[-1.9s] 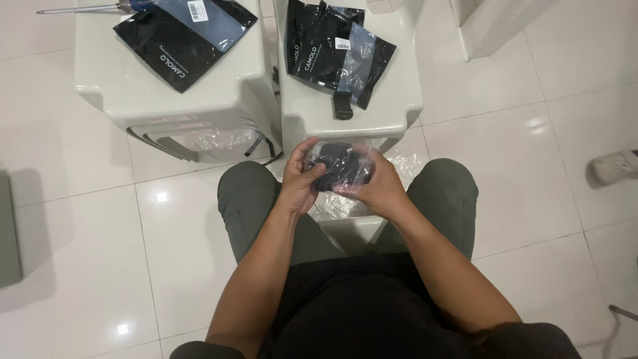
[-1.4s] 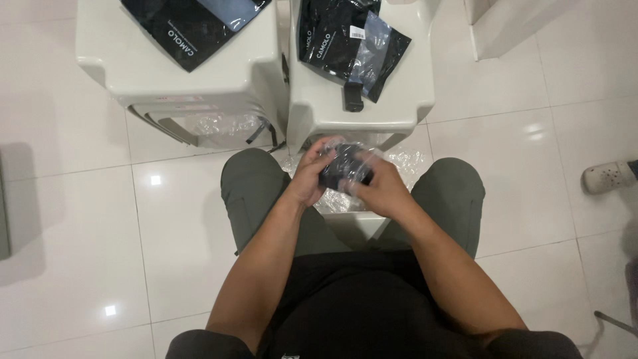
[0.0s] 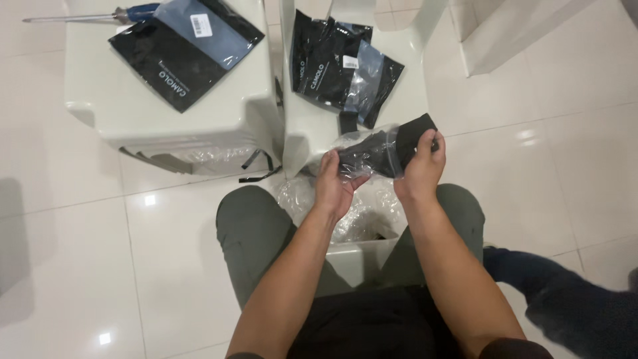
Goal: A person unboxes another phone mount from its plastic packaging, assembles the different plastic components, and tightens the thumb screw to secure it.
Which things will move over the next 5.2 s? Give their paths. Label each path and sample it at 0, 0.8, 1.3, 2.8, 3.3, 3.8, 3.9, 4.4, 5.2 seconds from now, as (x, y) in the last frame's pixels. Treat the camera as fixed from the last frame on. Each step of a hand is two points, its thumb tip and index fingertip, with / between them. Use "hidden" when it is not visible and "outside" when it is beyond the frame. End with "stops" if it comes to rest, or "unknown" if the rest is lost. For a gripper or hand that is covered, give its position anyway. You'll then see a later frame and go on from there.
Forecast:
clear plastic bag: (369, 155) (369, 60) (352, 85) hidden hidden hidden hidden hidden hidden
black elastic strap with mount: (391, 149) (390, 119) (395, 115) (375, 119) (375, 119) (375, 119) (375, 119) (371, 123) (366, 102)
black thumb screw: hidden hidden hidden (410, 114) (402, 122) (411, 125) (400, 122) (395, 114) (414, 101)
left hand: (333, 150)/(339, 151) (344, 70)/(343, 72) (325, 92)/(328, 91) (336, 177)/(325, 166) (441, 341)/(454, 337) (384, 282)/(414, 248) (374, 231)/(397, 201) (344, 140)/(343, 122) (354, 108)/(348, 90)
right hand: (433, 131)/(425, 128) (414, 109)/(418, 110) (421, 108)/(420, 101) (405, 112)/(398, 111) (402, 117)/(395, 117) (402, 119)/(399, 118) (403, 119)/(399, 117) (384, 123)/(383, 114) (418, 112)/(412, 107)

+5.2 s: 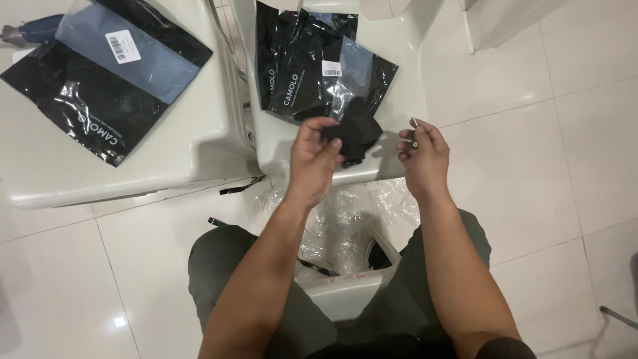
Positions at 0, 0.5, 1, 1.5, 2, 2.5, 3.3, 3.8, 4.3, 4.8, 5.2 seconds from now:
black elastic strap with mount: (354, 133) (287, 143) (291, 128) (296, 140) (320, 130) stops
black phone clamp: (331, 147) (331, 147) (331, 147) (331, 147) (333, 153) (307, 166) (343, 275) outside outside outside outside
black thumb screw: (415, 129) (363, 142) (358, 145) (363, 147) (355, 154) stops
small black mount adapter: (412, 143) hidden hidden hidden (380, 150) (381, 149) (405, 240) (418, 322) outside outside outside
left hand: (339, 141)/(331, 120) (279, 137)/(276, 128) (301, 135)/(269, 111) (338, 164)/(335, 151) (334, 136)/(341, 139) (269, 146)/(302, 153) (380, 313)/(360, 262) outside outside outside outside
right hand: (419, 130)/(411, 122) (359, 145)/(360, 138) (357, 150)/(360, 140) (354, 153)/(360, 139) (378, 155)/(376, 143) (380, 160)/(383, 142) (403, 257)/(411, 229) (424, 336)/(437, 329) outside/(430, 351) outside outside

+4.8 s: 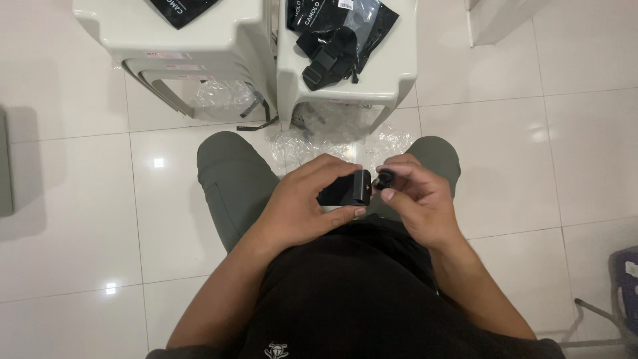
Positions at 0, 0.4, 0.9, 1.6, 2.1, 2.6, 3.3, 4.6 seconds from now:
black phone clamp: (345, 188) (344, 191) (338, 184) (341, 188) (337, 190) (336, 193) (342, 187) (351, 206)
small black mount adapter: (384, 179) (381, 186) (378, 173) (372, 185) (365, 187) (364, 190) (370, 193) (372, 206)
left hand: (361, 210)/(363, 168) (359, 212)/(360, 172) (354, 202)/(354, 163) (359, 207)/(359, 167) (355, 204)/(361, 169) (363, 201)/(363, 179) (365, 205)/(360, 162) (358, 207)/(350, 194)
right hand: (381, 190)/(379, 166) (372, 202)/(391, 184) (375, 187)/(387, 176) (369, 196)/(380, 187) (364, 197)/(372, 187) (367, 198)/(372, 189) (373, 194)/(368, 180) (375, 207)/(372, 211)

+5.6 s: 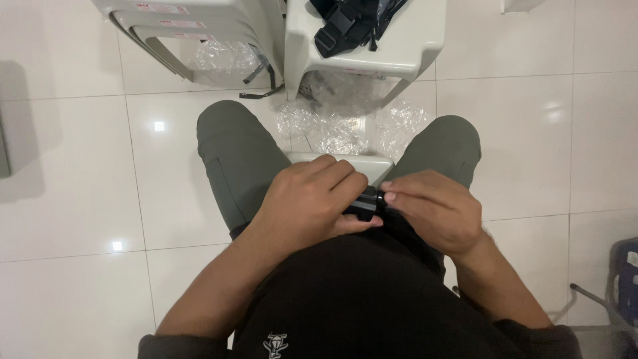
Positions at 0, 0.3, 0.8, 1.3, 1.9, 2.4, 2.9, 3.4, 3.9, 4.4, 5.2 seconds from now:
black phone clamp: (361, 201) (357, 194) (360, 192) (359, 194) (357, 191) (360, 193) (356, 191) (360, 192) (361, 192) (359, 192) (358, 188)
small black mount adapter: (382, 199) (377, 194) (378, 190) (375, 190) (371, 189) (373, 191) (369, 189) (372, 190) (374, 191) (372, 190) (371, 185)
left hand: (377, 221)/(360, 187) (374, 212)/(353, 180) (378, 210)/(354, 181) (377, 207)/(354, 181) (367, 206)/(347, 180) (374, 208)/(364, 173) (366, 205)/(361, 173) (369, 207)/(364, 173) stops
right hand: (393, 195)/(386, 194) (379, 201)/(378, 182) (390, 179)/(368, 189) (382, 178)/(370, 192) (377, 174)/(365, 185) (379, 174)/(368, 195) (374, 175)/(367, 184) (373, 183)/(374, 186) (380, 177)/(372, 188) (375, 181)/(374, 184) (370, 188)/(375, 175)

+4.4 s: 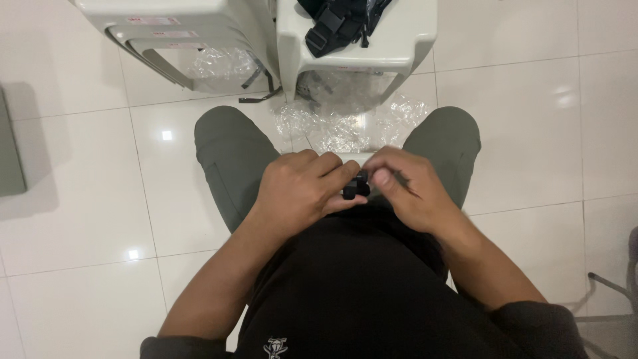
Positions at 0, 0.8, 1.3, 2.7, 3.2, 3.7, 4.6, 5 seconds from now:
black phone clamp: (350, 187) (349, 184) (345, 184) (329, 211) stops
small black mount adapter: (364, 185) (362, 181) (364, 185) (356, 201) (359, 201) (361, 198) (358, 200) (357, 203)
left hand: (365, 203)/(355, 168) (364, 200)/(355, 165) (366, 207)/(363, 173) (351, 199)/(360, 213) (352, 194)/(362, 208) (355, 196)/(364, 210) (351, 195)/(360, 210) (349, 195)/(361, 210)
right hand: (366, 176)/(366, 179) (361, 184)/(365, 171) (376, 174)/(366, 173) (361, 213)/(355, 184) (364, 207)/(365, 184) (364, 213)/(364, 179) (364, 212)/(357, 188) (364, 211)/(359, 191)

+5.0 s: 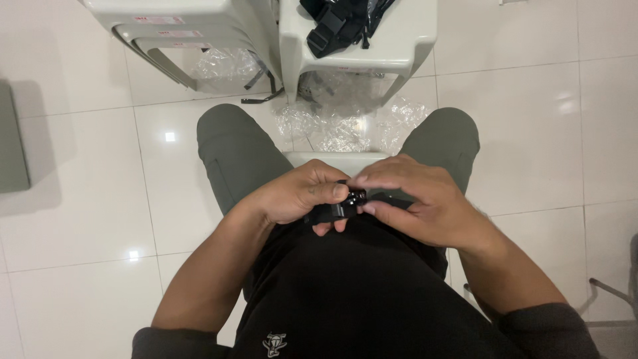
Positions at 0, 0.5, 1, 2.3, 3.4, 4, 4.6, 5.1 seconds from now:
black phone clamp: (329, 206) (334, 192) (345, 203) (357, 205) (341, 183) (355, 195) (355, 191) (359, 196)
small black mount adapter: (357, 197) (358, 194) (369, 202) (375, 201) (384, 183) (374, 190) stops
left hand: (350, 190)/(362, 207) (363, 212)/(360, 194) (372, 228)/(364, 180) (370, 213)/(368, 180) (366, 206)/(346, 167) (370, 210)/(365, 170) (373, 209)/(370, 176) (370, 207)/(367, 175)
right hand: (364, 205)/(359, 186) (363, 197)/(360, 185) (375, 197)/(368, 190) (376, 193)/(370, 192) (384, 188)/(379, 170) (369, 194)/(364, 187) (372, 187)/(369, 177) (376, 177)/(372, 189)

